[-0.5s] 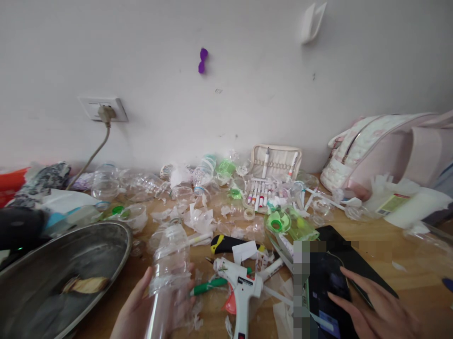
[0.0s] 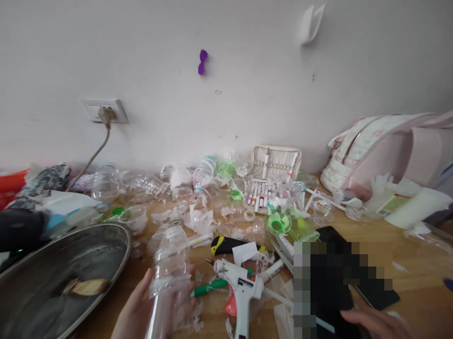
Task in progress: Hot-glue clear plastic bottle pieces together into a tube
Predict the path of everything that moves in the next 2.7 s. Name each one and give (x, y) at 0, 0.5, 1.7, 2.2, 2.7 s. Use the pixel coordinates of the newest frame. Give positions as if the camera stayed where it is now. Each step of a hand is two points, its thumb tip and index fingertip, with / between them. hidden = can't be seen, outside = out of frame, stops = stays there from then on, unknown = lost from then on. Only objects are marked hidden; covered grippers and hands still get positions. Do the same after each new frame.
clear plastic bottle tube: (171, 282) (170, 285) (170, 307) (168, 320) (162, 334)
smartphone with green case: (324, 296) hidden (393, 336) (400, 329) (400, 329)
left hand: (164, 269)/(185, 269) (164, 274)/(186, 273) (159, 289)/(186, 279) (159, 289)/(180, 292) (149, 302)/(177, 297)

